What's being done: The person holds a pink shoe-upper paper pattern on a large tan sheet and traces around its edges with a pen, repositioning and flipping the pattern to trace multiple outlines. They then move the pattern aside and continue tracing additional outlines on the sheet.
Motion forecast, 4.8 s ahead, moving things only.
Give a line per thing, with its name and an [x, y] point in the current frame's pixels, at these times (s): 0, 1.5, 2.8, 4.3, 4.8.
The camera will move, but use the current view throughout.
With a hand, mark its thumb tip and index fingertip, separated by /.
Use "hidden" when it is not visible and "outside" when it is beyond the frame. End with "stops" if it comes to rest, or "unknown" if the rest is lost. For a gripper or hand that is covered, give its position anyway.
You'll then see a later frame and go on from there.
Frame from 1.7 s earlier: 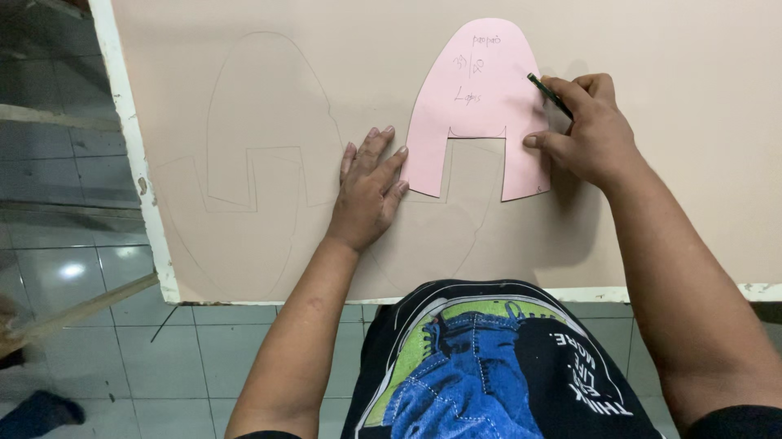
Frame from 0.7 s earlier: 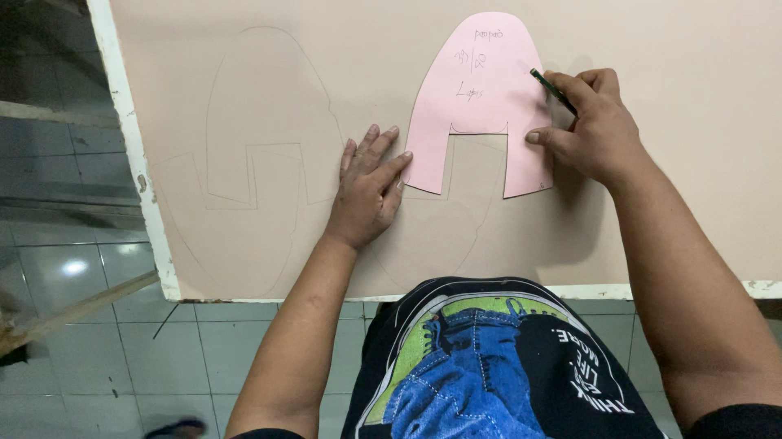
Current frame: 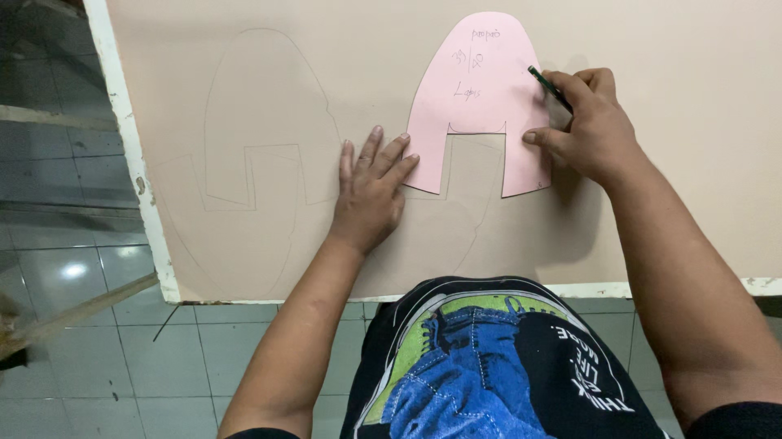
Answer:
pink shoe-upper paper pattern: [478, 102] [490, 90] [475, 99] [487, 102] [487, 100]
dark green pen: [551, 89] [415, 129] [588, 200] [488, 160] [489, 205]
left hand: [393, 190]/[413, 161] [508, 179]/[493, 134] [497, 185]/[477, 126] [435, 157]/[446, 127] [431, 164]/[444, 124]
right hand: [527, 141]/[551, 77] [404, 143]/[413, 140] [565, 196]/[571, 190] [466, 160]/[470, 152] [469, 208]/[471, 198]

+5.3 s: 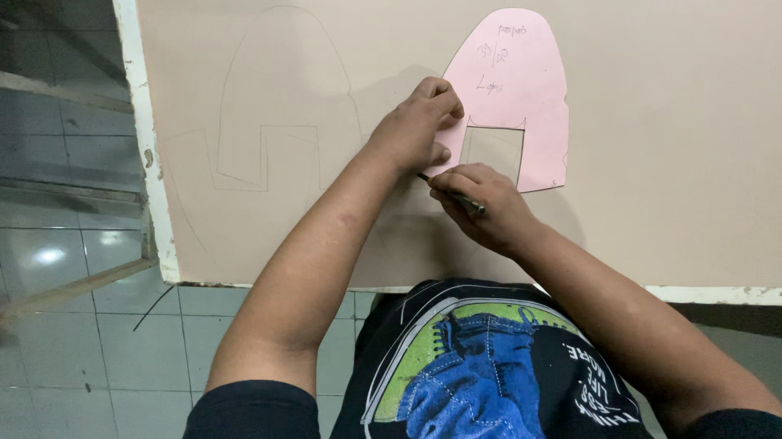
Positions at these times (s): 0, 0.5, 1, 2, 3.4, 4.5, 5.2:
pink shoe-upper paper pattern: [502, 98] [500, 87] [469, 70] [566, 164] [568, 168] [583, 168] [640, 155]
dark green pen: [457, 196] hidden hidden [644, 142] [636, 149] [640, 149] [559, 148]
left hand: [441, 158]/[455, 119] [462, 167]/[426, 105] [404, 130]/[402, 110] [505, 194]/[500, 146] [530, 223]/[509, 147] [543, 215]/[536, 163] [575, 197]/[548, 192]
right hand: [436, 198]/[435, 187] [695, 428]/[677, 436] outside [609, 169]/[620, 172] [619, 170]/[635, 171] [627, 168]/[647, 171] [550, 163]/[559, 165]

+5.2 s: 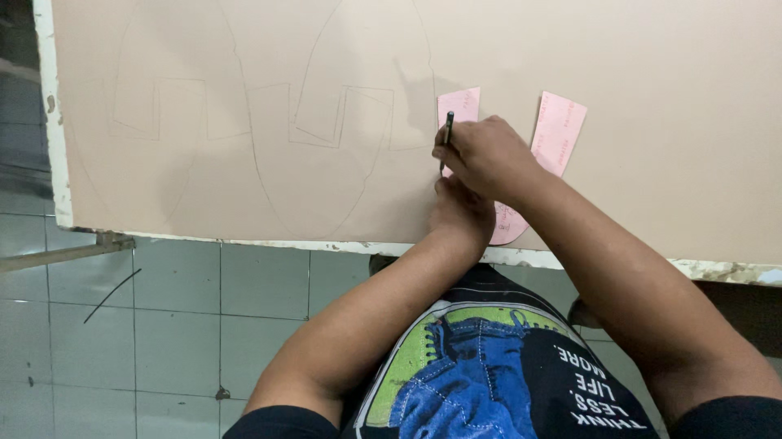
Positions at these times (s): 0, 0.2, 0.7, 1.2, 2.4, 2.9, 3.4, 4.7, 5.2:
pink shoe-upper paper pattern: [538, 156] [513, 181] [515, 174] [508, 176] [505, 179] [498, 179] [498, 174] [522, 174] [546, 68]
dark green pen: [446, 138] [462, 77] [517, 68] [532, 144] [632, 111] [561, 242] [491, 251] [634, 196] [635, 103]
left hand: [481, 193]/[463, 190] [488, 181]/[482, 172] [474, 187]/[474, 145] [470, 191]/[476, 142] [471, 194]/[503, 168] [466, 183]/[495, 166] [446, 194]/[458, 152] [466, 188]/[480, 180] [460, 153]/[459, 126]
right hand: [437, 150]/[449, 155] [445, 89]/[450, 93] [497, 74]/[501, 77] [511, 145]/[514, 140] [611, 111]/[615, 112] [538, 235]/[547, 232] [473, 251]/[477, 242] [613, 207]/[597, 207] [606, 124]/[611, 119]

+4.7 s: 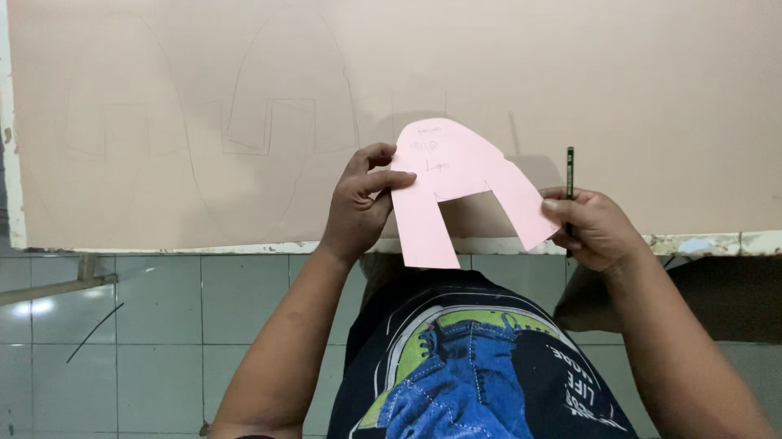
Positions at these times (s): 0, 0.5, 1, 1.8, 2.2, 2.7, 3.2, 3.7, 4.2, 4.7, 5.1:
pink shoe-upper paper pattern: [458, 174] [472, 78] stops
dark green pen: [569, 185] [558, 101] [559, 106] [563, 105] [562, 105] [564, 106] [558, 106] [559, 106] [551, 105] stops
left hand: [402, 190]/[414, 181] [406, 163]/[403, 138] [409, 152]/[410, 139] [394, 153]/[411, 142] [411, 154]/[410, 143] [412, 154]/[412, 144] [411, 153]/[412, 142] [394, 153]/[412, 142] [410, 153]/[410, 141] stops
right hand: [552, 198]/[540, 201] [535, 123]/[541, 119] [540, 123]/[550, 121] stops

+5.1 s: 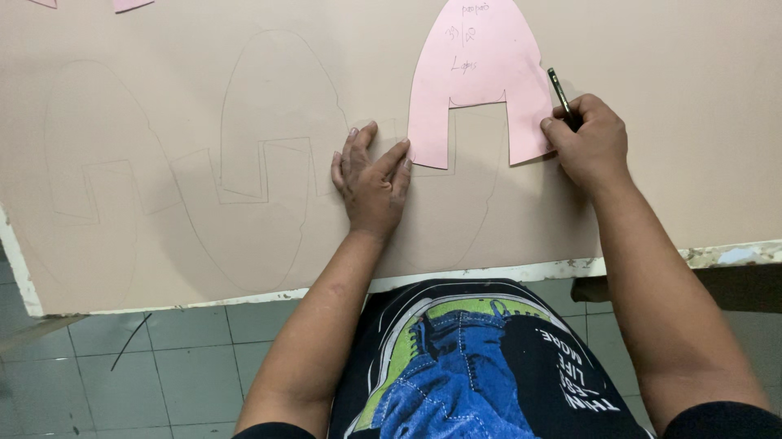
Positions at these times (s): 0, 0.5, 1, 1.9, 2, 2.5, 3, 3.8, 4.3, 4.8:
dark green pen: [561, 96] [569, 93] [570, 95] [552, 106] [550, 107] [543, 109] [549, 114] [551, 117] [519, 79] [412, 123]
left hand: [410, 161]/[409, 149] [411, 162]/[410, 149] [410, 162]/[411, 151] [445, 150]/[444, 133] [443, 153]/[447, 125] [436, 159]/[444, 123] [438, 162]/[421, 124] [432, 164]/[417, 127] [447, 157]/[429, 126] [459, 183]/[461, 164]
right hand: [548, 122]/[560, 121] [550, 121]/[560, 119] [550, 123]/[561, 121] [543, 126]/[554, 130] [543, 126]/[554, 130] [541, 128]/[555, 131] [542, 130]/[555, 132] [540, 131]/[550, 132] [506, 98]/[510, 101] [401, 135]/[407, 135]

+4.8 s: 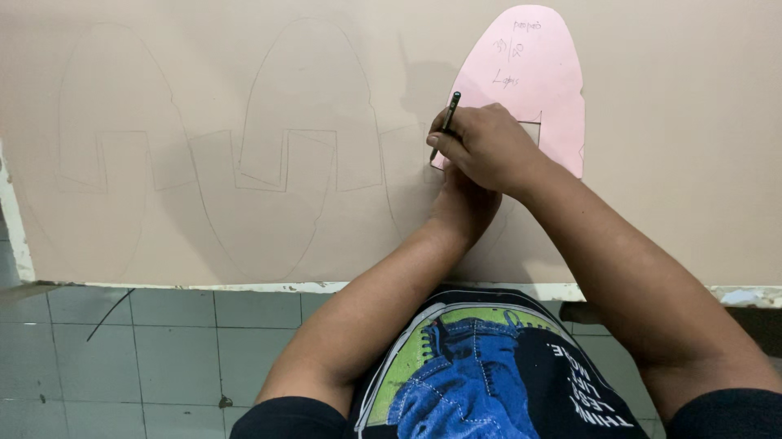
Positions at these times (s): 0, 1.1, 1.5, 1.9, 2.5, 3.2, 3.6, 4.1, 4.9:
pink shoe-upper paper pattern: [517, 93] [510, 96] [510, 95] [486, 79] [544, 71] [493, 110] [533, 103] [513, 100] [507, 91]
dark green pen: [445, 124] [584, 109] [577, 109] [513, 86] [466, 87] [484, 50] outside [629, 123] [578, 189]
left hand: [478, 189]/[482, 169] [444, 178]/[451, 159] [452, 174]/[454, 159] [475, 178]/[473, 148] [492, 169]/[493, 145] [493, 171]/[496, 153] [467, 151]/[499, 103] [458, 136]/[486, 97] [443, 130]/[481, 89]
right hand: [432, 136]/[437, 136] [568, 134]/[576, 102] [567, 132]/[577, 96] [497, 107]/[496, 101] [452, 108]/[462, 109] [464, 66]/[472, 69] outside [601, 121]/[604, 122] [554, 184]/[559, 182]

